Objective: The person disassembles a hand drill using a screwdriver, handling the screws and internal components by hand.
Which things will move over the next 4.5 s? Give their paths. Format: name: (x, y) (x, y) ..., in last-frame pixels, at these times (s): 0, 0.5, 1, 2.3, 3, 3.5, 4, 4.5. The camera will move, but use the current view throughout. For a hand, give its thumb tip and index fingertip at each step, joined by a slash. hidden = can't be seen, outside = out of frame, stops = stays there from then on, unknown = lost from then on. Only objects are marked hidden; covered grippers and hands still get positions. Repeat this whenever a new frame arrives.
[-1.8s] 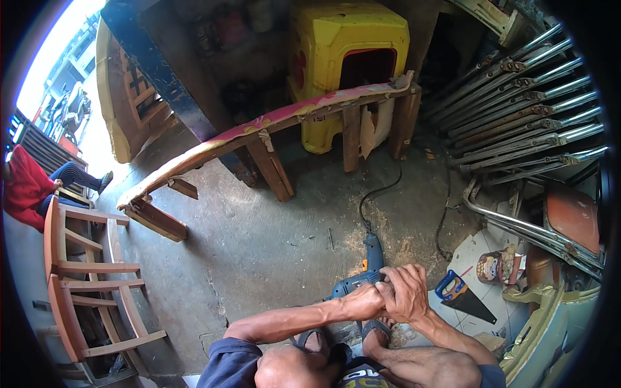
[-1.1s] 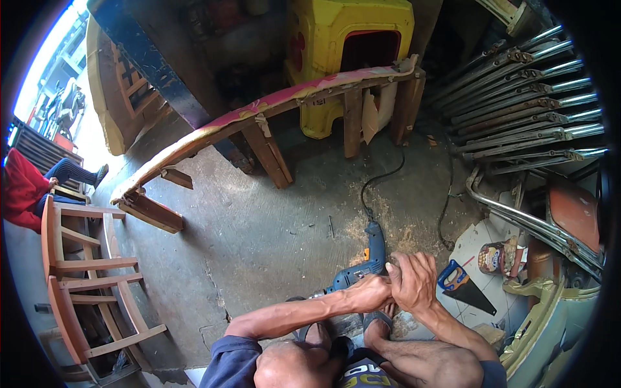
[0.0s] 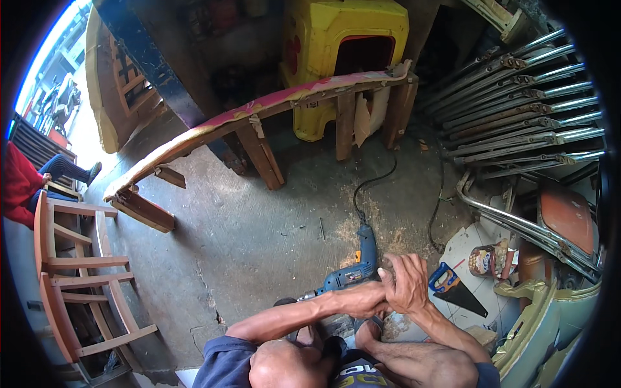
left hand: (388, 309)/(391, 301) (381, 302)/(381, 296) (378, 302)/(387, 296) (385, 288)/(385, 283) (386, 285)/(388, 280) stops
right hand: (380, 274)/(387, 259) (372, 279)/(380, 260) (371, 282)/(381, 261) (411, 302)/(403, 291) (407, 296)/(406, 284) (411, 296)/(412, 280) (412, 302)/(411, 289) (407, 305)/(400, 288)

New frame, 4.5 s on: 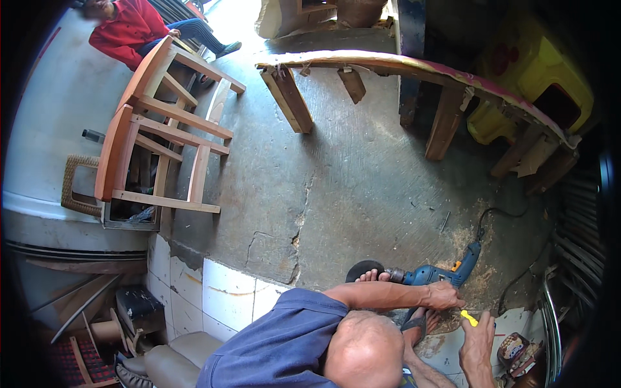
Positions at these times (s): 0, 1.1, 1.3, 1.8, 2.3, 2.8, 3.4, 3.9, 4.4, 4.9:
left hand: (452, 303)/(459, 300) (454, 304)/(454, 301) (454, 301)/(454, 298) (454, 301)/(456, 298) (450, 302)/(453, 299) (448, 300)/(454, 298) (450, 300)/(453, 298) (449, 302)/(453, 299) (448, 301)/(453, 298) (441, 296)/(450, 294)
right hand: (463, 334)/(470, 316) (471, 335)/(476, 319) (472, 334)/(483, 309) (478, 330)/(488, 308) (465, 328)/(472, 314) (464, 325)/(464, 316) (468, 332)/(478, 317) (472, 330)/(477, 316) (467, 325)/(474, 317) (491, 296)/(506, 280)

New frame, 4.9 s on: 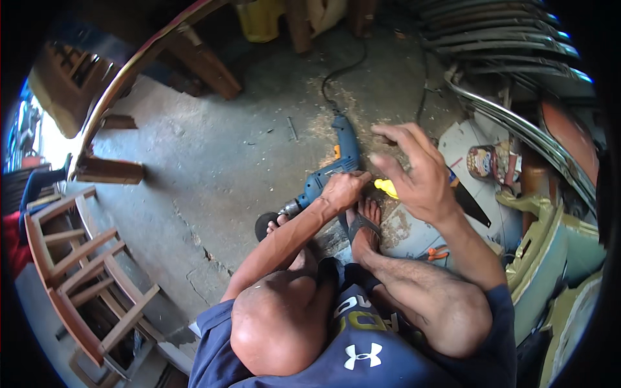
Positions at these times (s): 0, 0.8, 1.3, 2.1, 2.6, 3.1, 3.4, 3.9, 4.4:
blue corded electric drill: (343, 164) (343, 164) (343, 164) (348, 171) (356, 163) (365, 153) (358, 152) (356, 159) (375, 162)
yellow-handled screwdriver: (383, 185) (382, 180) (381, 177) (399, 180) (398, 182) (412, 184) (410, 186) (400, 199) (407, 207)
left hand: (358, 190)/(364, 180) (377, 202)/(380, 190) (380, 193)/(383, 169) (341, 199)/(341, 159) (346, 190)/(348, 151) (353, 180)/(361, 142) (348, 180)/(353, 140) (353, 187)/(348, 151) (362, 186)/(368, 171)
right hand: (373, 164)/(378, 134) (370, 147)/(375, 132) (372, 186)/(396, 184) (407, 191)/(420, 187) (403, 194)/(414, 190) (416, 198)/(422, 193) (413, 202)/(419, 196) (401, 216)/(407, 208) (408, 221)/(408, 201)

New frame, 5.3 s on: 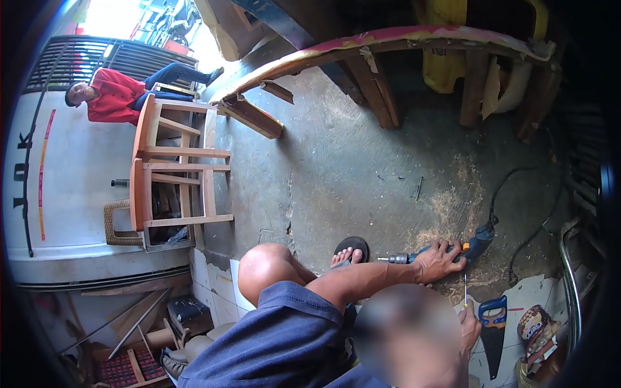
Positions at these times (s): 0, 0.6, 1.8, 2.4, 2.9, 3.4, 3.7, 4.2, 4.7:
yellow-handled screwdriver: (467, 298) (463, 313) (467, 301) (456, 306) (458, 317) (472, 303) (475, 300) (465, 300) (464, 298)
left hand: (446, 264)/(460, 258) (446, 265)/(460, 258) (449, 265)/(463, 260) (436, 266)/(452, 257) (444, 267)/(458, 259) (449, 262)/(461, 252) (450, 261)/(462, 251) (438, 262)/(453, 250) (434, 270)/(449, 247)
right hand: (461, 305)/(465, 298) (456, 316)/(457, 305) (417, 327)/(415, 305) (454, 312)/(458, 303) (457, 314)/(456, 305) (476, 304)/(472, 294) (484, 291)/(485, 282) (464, 308)/(472, 292) (460, 301)/(469, 286)

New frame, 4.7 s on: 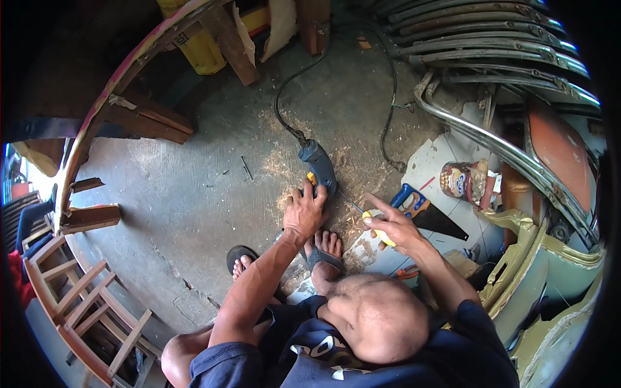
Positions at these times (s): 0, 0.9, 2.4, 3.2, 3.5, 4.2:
yellow-handled screwdriver: (368, 215) (366, 210) (364, 213) (363, 202) (375, 197) (367, 255)
left hand: (324, 214)/(319, 187) (323, 212)/(315, 185) (321, 209)/(307, 179) (322, 207)/(308, 174) (319, 205)/(298, 170) (326, 222)/(303, 181)
right hand: (365, 222)/(363, 202) (372, 215)/(366, 208) (372, 221)/(369, 214) (364, 214)/(362, 211) (381, 212)/(378, 189) (335, 218)/(353, 180)

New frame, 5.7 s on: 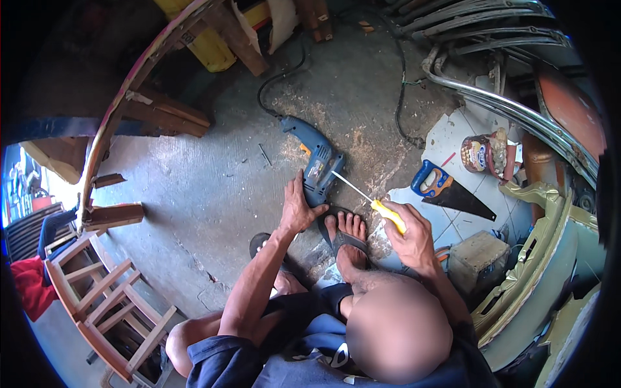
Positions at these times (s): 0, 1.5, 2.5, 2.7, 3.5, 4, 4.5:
yellow-handled screwdriver: (378, 207) (327, 202) (333, 197) (329, 199) (330, 195) (332, 195) (324, 200)
left hand: (325, 208)/(298, 168) (341, 194)/(336, 183) (339, 192)/(334, 182) (338, 192)/(333, 183) (336, 192)/(331, 182) (335, 188)/(331, 184) (332, 192)/(331, 185)
right hand: (388, 220)/(387, 201) (336, 222)/(329, 210) (344, 212)/(334, 187) (337, 224)/(318, 204) (337, 220)/(319, 194) (343, 209)/(328, 189) (328, 213)/(308, 188)

